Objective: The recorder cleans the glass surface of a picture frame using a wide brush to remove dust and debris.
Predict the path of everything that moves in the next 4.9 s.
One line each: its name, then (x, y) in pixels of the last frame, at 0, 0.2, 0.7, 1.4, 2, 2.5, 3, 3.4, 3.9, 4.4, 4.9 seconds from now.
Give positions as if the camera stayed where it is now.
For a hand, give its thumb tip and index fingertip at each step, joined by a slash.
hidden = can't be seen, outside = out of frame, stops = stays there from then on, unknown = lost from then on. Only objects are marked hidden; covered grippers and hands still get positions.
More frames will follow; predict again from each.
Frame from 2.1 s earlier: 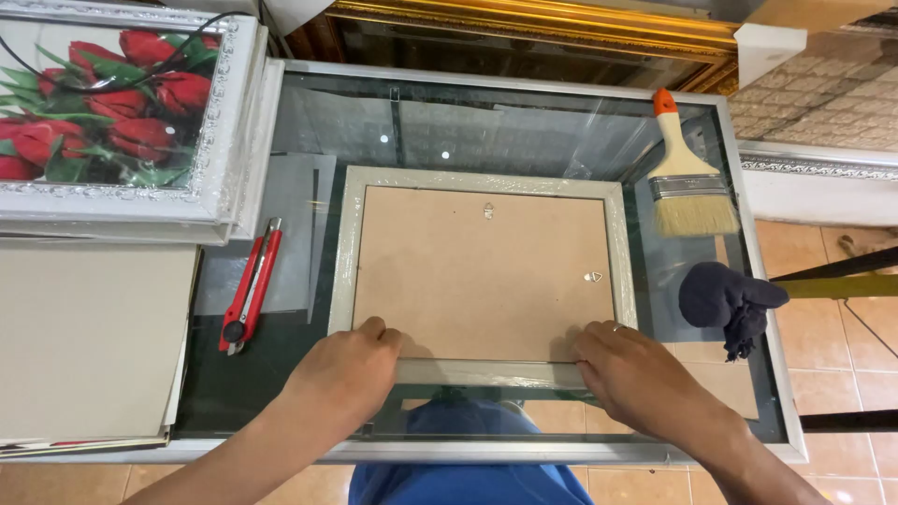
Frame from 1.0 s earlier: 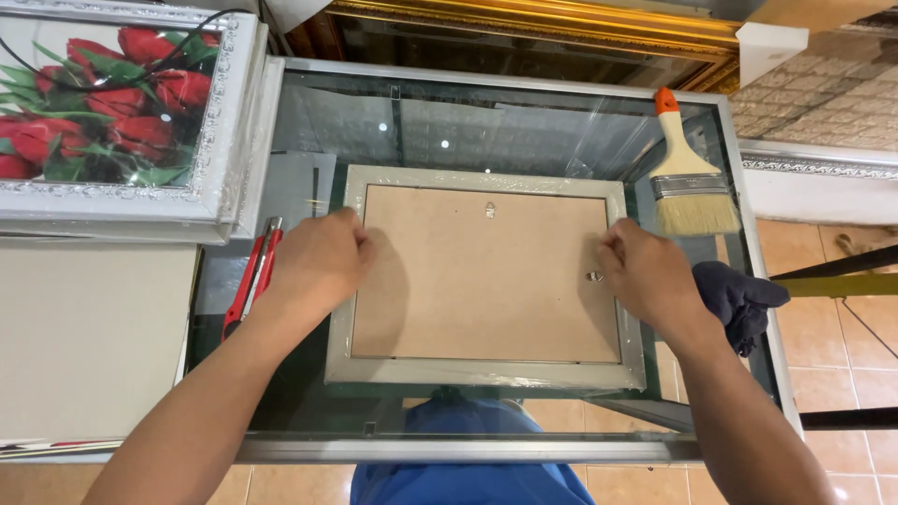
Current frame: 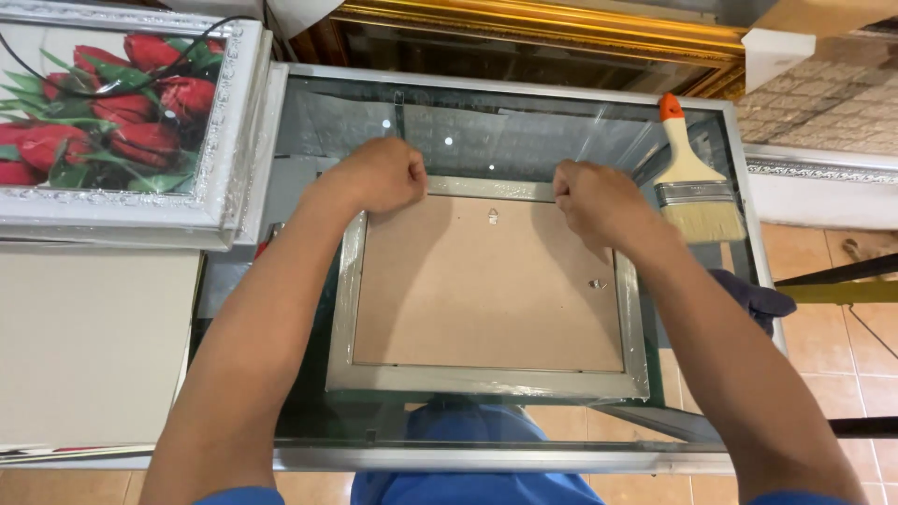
cream picture frame with glass: (488, 282) (488, 282) (488, 282) (493, 286) (507, 319) (507, 325) (507, 322) (508, 320) (517, 317) stops
brown backing board: (488, 281) (488, 281) (488, 273) (519, 228) (518, 88) (504, 135) (496, 140) stops
left hand: (415, 188)/(415, 194) (382, 142)/(381, 137) (368, 149)/(368, 152) (376, 171)/(373, 174) (417, 202)/(404, 206) (415, 205)/(403, 211) (406, 196)/(398, 177) (403, 194)/(402, 166) (404, 194)/(379, 138) (437, 230)/(421, 196) (457, 291)/(441, 276)
right hand: (564, 206)/(564, 203) (508, 214)/(513, 212) (486, 199)/(500, 201) (513, 171)/(536, 162) (517, 14)/(537, 8) (496, 65)/(507, 60) (553, 190)/(570, 169) (582, 246)/(597, 201) (583, 224)/(594, 186) (579, 214)/(594, 178) (541, 332)/(553, 276)

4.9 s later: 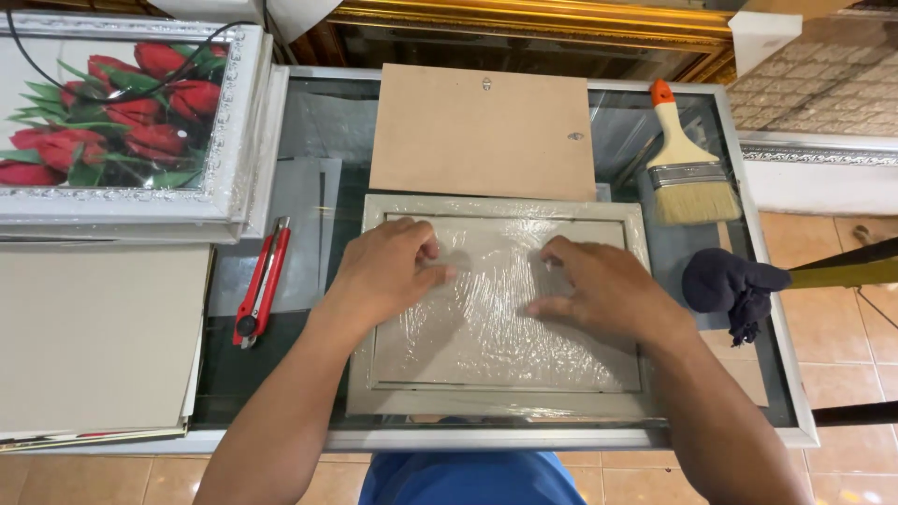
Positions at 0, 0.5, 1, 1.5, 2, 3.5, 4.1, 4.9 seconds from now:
clear plastic film sheet: (498, 297) (493, 263) (478, 136) stops
grey-beige paper insert: (502, 302) (502, 302) (502, 302) (502, 302) (521, 288) (587, 489) hidden hidden
left hand: (448, 278)/(432, 265) (436, 269)/(434, 277) (425, 237)/(406, 190) (412, 238)/(394, 180) (413, 235)/(393, 180) (371, 193)/(367, 187) (373, 192)/(371, 187) (386, 202)/(373, 190)
right hand: (532, 317)/(544, 262) (558, 277)/(548, 286) (580, 224)/(583, 195) (630, 215)/(613, 199) (646, 209)/(623, 194) outside (582, 392)/(575, 374) (642, 346)/(624, 306)

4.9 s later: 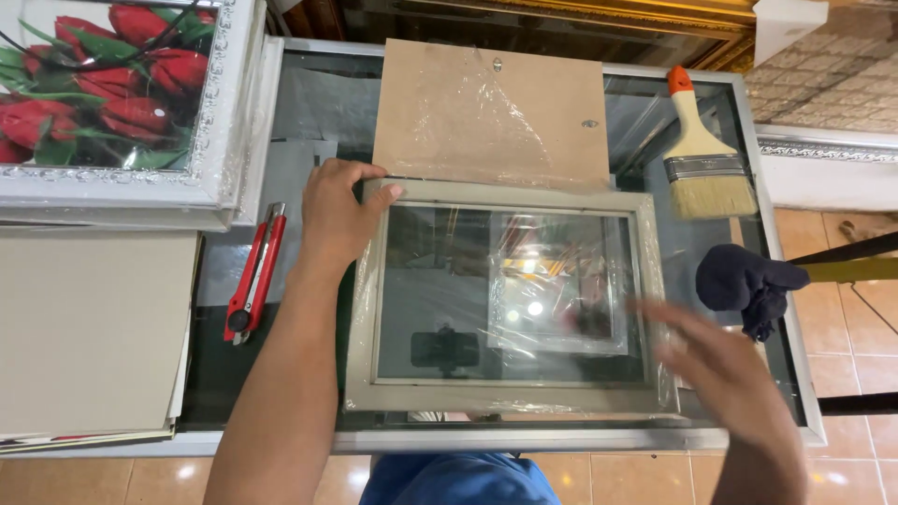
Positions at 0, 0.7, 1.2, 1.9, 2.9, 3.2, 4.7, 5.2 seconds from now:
wide brush with orange-tipped handle: (697, 144) (702, 142) (742, 128) (486, 226) (723, 219) (606, 316) (503, 277) (445, 254)
left hand: (395, 193)/(380, 180) (392, 189)/(377, 181) (391, 189)/(374, 183) (387, 185)/(378, 184) (387, 185)/(378, 182) (386, 186)/(377, 182) (385, 184)/(376, 181) (350, 184)/(354, 157)
right hand: (662, 351)/(643, 308) (660, 179)/(714, 147) (703, 154)/(825, 113) (458, 296)/(463, 216) (699, 279)/(688, 216) (620, 351)/(577, 315) (519, 300)/(501, 265) (474, 266)/(433, 234)

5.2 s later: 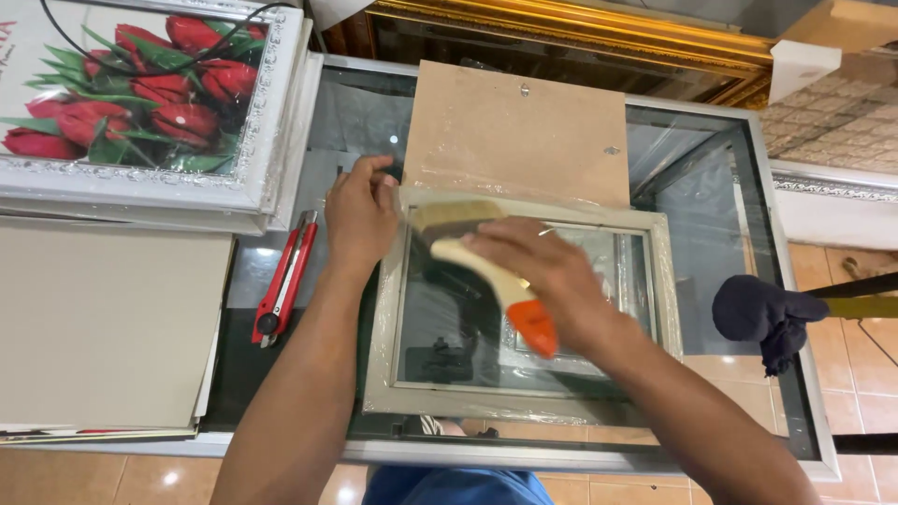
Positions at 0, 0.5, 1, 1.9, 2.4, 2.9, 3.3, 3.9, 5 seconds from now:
wide brush with orange-tipped handle: (477, 260) (549, 317) (735, 299) (487, 237) (737, 216) (660, 344) (620, 416) (568, 271) (489, 180)
left hand: (380, 191)/(387, 165) (395, 184)/(396, 175) (395, 184)/(399, 180) (388, 181)/(392, 167) (411, 192)/(397, 173) (412, 189)/(404, 189) (420, 194)/(405, 188) (416, 191)/(398, 177) (393, 176)/(381, 163)
right hand: (501, 274)/(465, 240) (546, 335)/(534, 294) (756, 297)/(742, 276) (486, 249)/(476, 218) (751, 227)/(762, 194) (706, 375)/(675, 357) (646, 436)/(622, 429) (604, 283)/(586, 264) (477, 184)/(473, 162)

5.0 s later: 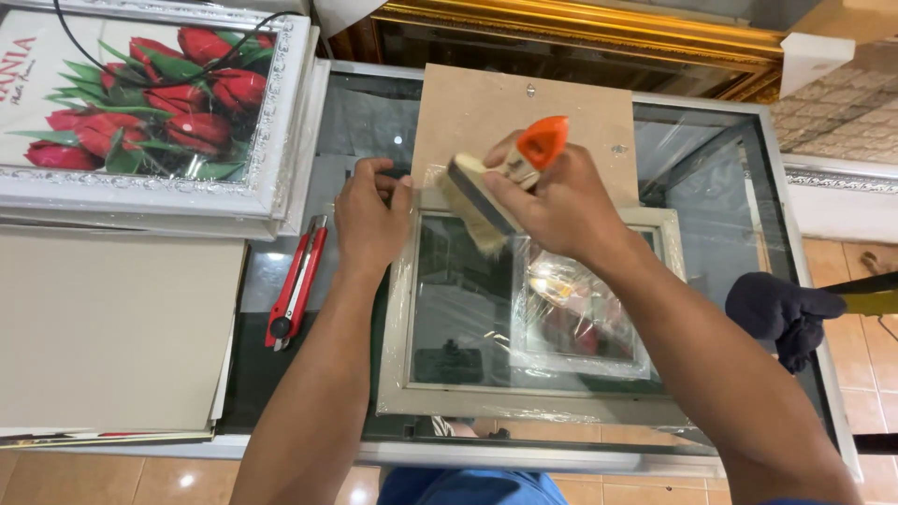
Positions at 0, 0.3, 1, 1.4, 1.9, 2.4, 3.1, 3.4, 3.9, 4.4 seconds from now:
wide brush with orange-tipped handle: (498, 185) (705, 227) (626, 274) (503, 298) (752, 286) (534, 319) (497, 328) (483, 174) (535, 179) (562, 167)
left hand: (403, 183)/(392, 170) (414, 197)/(398, 174) (417, 192)/(400, 173) (419, 197)/(404, 177) (414, 196)/(399, 175) (529, 330)/(519, 302) (499, 332)/(507, 291) (486, 192)/(480, 151) (527, 192)/(531, 153) (558, 183)/(554, 163)
right hand: (486, 190)/(482, 168) (715, 217)/(709, 208) (632, 270)/(621, 265) (493, 321)/(494, 318) (769, 261)/(760, 261) (612, 312)/(585, 231) (648, 197)/(636, 208) stops

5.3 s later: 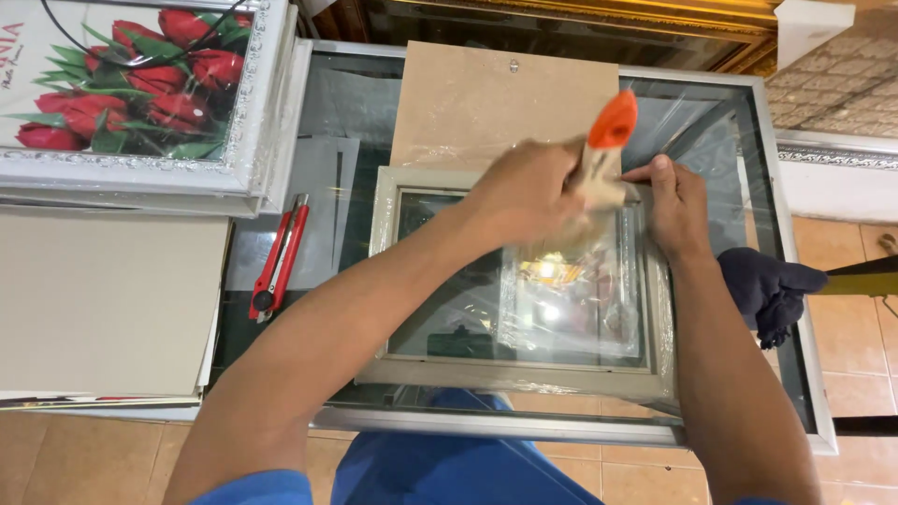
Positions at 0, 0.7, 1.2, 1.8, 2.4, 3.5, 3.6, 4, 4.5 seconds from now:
wide brush with orange-tipped handle: (593, 192) (587, 123) (635, 297) (565, 154) (465, 225) (310, 339) (354, 323) (591, 246) (315, 260)
left hand: (583, 207)/(574, 191) (580, 139)/(578, 102) (641, 306)/(632, 283) (567, 179)/(559, 165) (465, 234)/(463, 210) (321, 352)/(316, 335) (348, 338)/(343, 314) (596, 256)/(597, 239) (327, 267)/(318, 249)
right hand: (662, 160)/(625, 178) (624, 216)/(626, 196) (662, 162)/(634, 171) (620, 197)/(623, 186) (619, 204)/(625, 190) (620, 201)/(625, 189) stops

